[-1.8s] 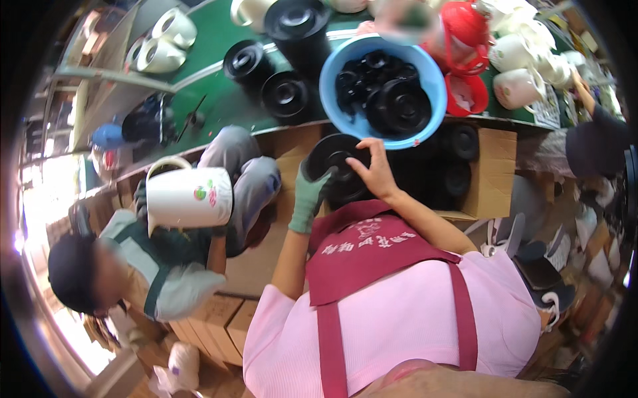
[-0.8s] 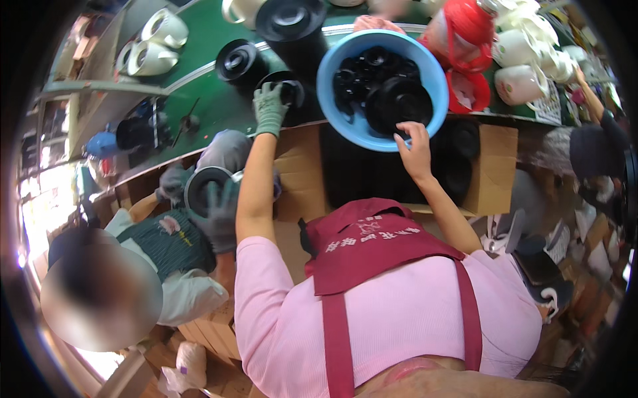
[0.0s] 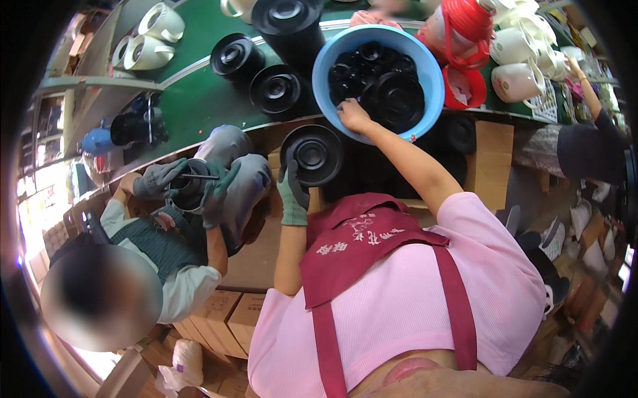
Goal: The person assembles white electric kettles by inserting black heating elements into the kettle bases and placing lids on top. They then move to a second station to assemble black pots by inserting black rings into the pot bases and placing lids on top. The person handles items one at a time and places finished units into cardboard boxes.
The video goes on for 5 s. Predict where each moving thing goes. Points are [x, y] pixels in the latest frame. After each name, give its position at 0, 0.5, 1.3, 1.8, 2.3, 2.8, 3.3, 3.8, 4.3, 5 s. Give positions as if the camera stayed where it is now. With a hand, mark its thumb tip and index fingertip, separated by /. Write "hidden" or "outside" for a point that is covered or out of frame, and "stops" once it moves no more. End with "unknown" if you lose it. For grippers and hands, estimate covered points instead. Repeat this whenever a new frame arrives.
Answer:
black round plastic base: [312, 155] [325, 145] [328, 157] [292, 112] [270, 90] [270, 90] [270, 90] [270, 90] [270, 90] hidden
black round plastic base: [399, 99] [399, 99] [399, 99] [399, 99] [363, 97] [311, 162] [322, 153] [331, 152] [330, 140] [271, 90]
small black ring: hidden [324, 147] [328, 157] [292, 112] [270, 89] [270, 89] [270, 89] [270, 89] [270, 89] hidden
left hand: [298, 166]/[293, 156] [313, 156]/[310, 148] [322, 164]/[310, 152] [286, 118]/[273, 109] [300, 113]/[284, 104] [297, 174]/[295, 165] [300, 157]/[302, 149] [325, 159]/[312, 146] [318, 145]/[307, 130] [271, 105]/[242, 111]
right hand: [338, 113]/[339, 110] [341, 153]/[328, 145] [340, 152]/[350, 131] [360, 123]/[374, 108] [368, 135]/[366, 128] [343, 94]/[339, 88] [343, 118]/[345, 111] [344, 171]/[334, 150] [340, 146]/[354, 113] [387, 121]/[389, 116]

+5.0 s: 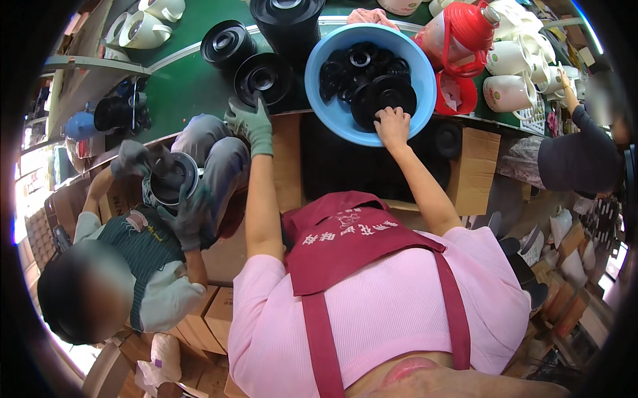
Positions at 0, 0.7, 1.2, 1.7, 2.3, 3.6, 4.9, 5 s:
black round plastic base: [388, 101] [281, 144] [308, 136] [317, 149] [264, 77] stops
black round plastic base: hidden [381, 101] [381, 101] [381, 101] [381, 101] [328, 134] [342, 154] [341, 155]
small black ring: hidden hidden [307, 136] [317, 148] [261, 76] stops
left hand: [261, 95]/[231, 99] [279, 153]/[272, 146] [302, 151]/[296, 140] [310, 161]/[297, 143] [256, 85]/[217, 88] [321, 141]/[314, 130] [336, 164]/[322, 144] [334, 162]/[321, 143]
right hand: [377, 121]/[379, 117] [343, 101]/[344, 100] [322, 148]/[313, 141] [329, 144]/[337, 115] [392, 73]/[395, 67] [335, 158]/[333, 141] [357, 141]/[355, 122] [363, 142]/[361, 121]

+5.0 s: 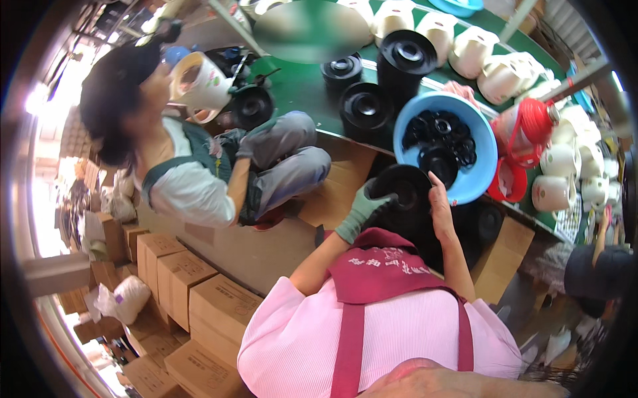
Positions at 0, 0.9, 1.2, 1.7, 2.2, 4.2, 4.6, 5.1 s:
black round plastic base: [402, 194] [359, 100] [366, 103] [366, 103] [366, 103] hidden hidden hidden
black round plastic base: [438, 165] [438, 165] [430, 164] [414, 168] [407, 180] [365, 101] stops
small black ring: hidden hidden hidden [452, 171] [414, 181] [366, 100] stops
left hand: [395, 198]/[388, 179] [352, 99]/[327, 85] [376, 130]/[356, 109] [404, 168]/[396, 158] [406, 189]/[394, 165] [359, 157]/[349, 140] [360, 218]/[360, 209] [354, 222]/[353, 214]
right hand: [425, 189]/[428, 172] [449, 167]/[461, 163] [446, 170]/[451, 170] [451, 173]/[452, 171] [420, 188]/[423, 178] [426, 241]/[428, 244] [480, 231]/[463, 235] [484, 245]/[464, 228]

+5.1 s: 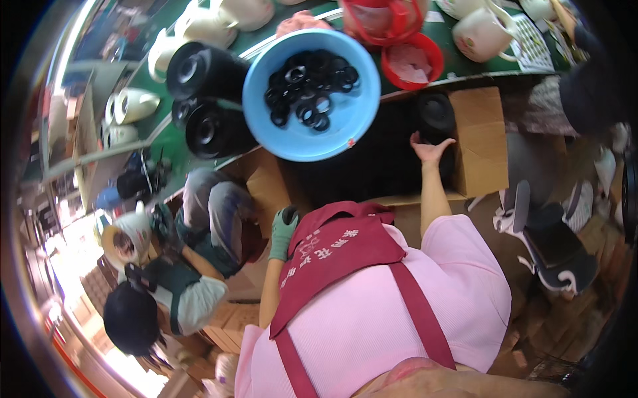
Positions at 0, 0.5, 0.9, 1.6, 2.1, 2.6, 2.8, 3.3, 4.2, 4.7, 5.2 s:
black round plastic base: hidden [434, 111] [430, 121] [329, 109] [272, 181] [263, 178] [267, 183] [260, 179] [204, 126] stops
black round plastic base: hidden hidden hidden hidden [332, 111] [332, 111] [332, 111] [332, 111] [332, 111] [326, 109] [348, 107]
stack of black round bases: hidden [432, 122] [431, 127] [333, 115] stops
small black ring: hidden hidden hidden hidden hidden [259, 182] [261, 187] [258, 181] [202, 127] stops
left hand: [298, 214]/[294, 207] [292, 215]/[290, 209] [333, 185]/[321, 156] [312, 109]/[305, 100] [256, 185]/[260, 178] [261, 180]/[261, 171] [270, 183]/[262, 174] [250, 183]/[245, 172] [194, 141]/[213, 132] [259, 153]/[236, 149] [276, 152]/[276, 149]
right hand: [452, 137]/[423, 133] [450, 133]/[436, 119] [464, 125]/[450, 109] [324, 149]/[327, 140] [310, 81]/[308, 73] [284, 180]/[282, 173] [287, 194]/[285, 188] [279, 181]/[275, 167] [224, 116]/[241, 103] [345, 88]/[344, 83] [338, 72]/[339, 65]

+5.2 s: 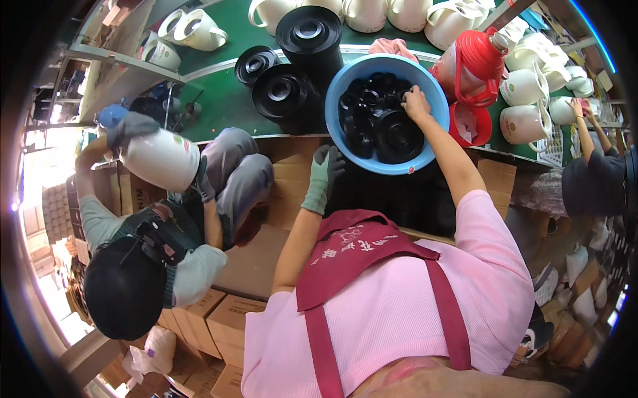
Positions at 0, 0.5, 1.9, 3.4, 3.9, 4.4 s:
black round plastic base: [398, 136] [389, 136] [259, 95] [274, 88] [274, 88] hidden
black round plastic base: hidden hidden [398, 132] [362, 163] [368, 166] [302, 108]
left hand: [337, 150]/[332, 146] [355, 123]/[336, 113] [258, 96]/[231, 94] [354, 166]/[340, 147] [361, 171]/[350, 151] [298, 115]/[280, 98]
right hand: [403, 104]/[405, 99] [387, 127]/[395, 114] [403, 108]/[403, 101] [374, 179]/[375, 164] [378, 171]/[390, 148] [389, 143]/[390, 134]

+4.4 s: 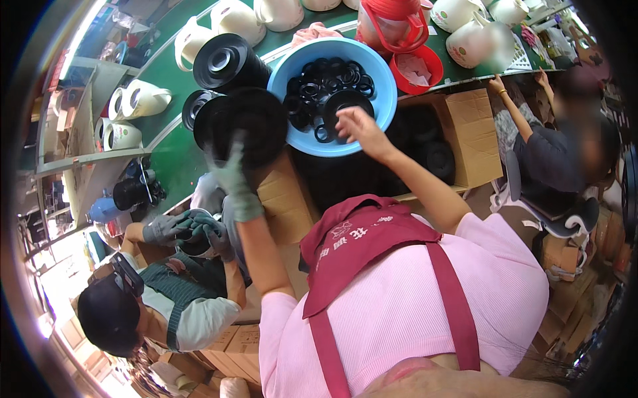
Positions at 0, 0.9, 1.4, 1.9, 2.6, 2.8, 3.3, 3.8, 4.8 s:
black round plastic base: [245, 127] [219, 120] [219, 120] [219, 120] hidden hidden hidden hidden hidden
black round plastic base: [347, 112] [341, 117] [340, 120] [325, 142] [216, 119] stops
black round plastic base: hidden hidden hidden [346, 110] [346, 110] [344, 106] [310, 116] [290, 168] [289, 169]
left hand: [243, 135]/[224, 127] [324, 118]/[312, 110] [328, 133]/[309, 114] [317, 148]/[291, 128] [262, 126]/[238, 116] [288, 136]/[265, 122] [220, 144]/[194, 146] [289, 188]/[280, 175] [298, 173]/[281, 161]
right hand: [343, 122]/[342, 114] [367, 85]/[369, 82] [343, 131]/[348, 125] [339, 139]/[341, 123] [364, 97]/[364, 94] [368, 97]/[369, 91] [341, 118]/[340, 116] [334, 82]/[334, 72] [312, 153]/[312, 124]

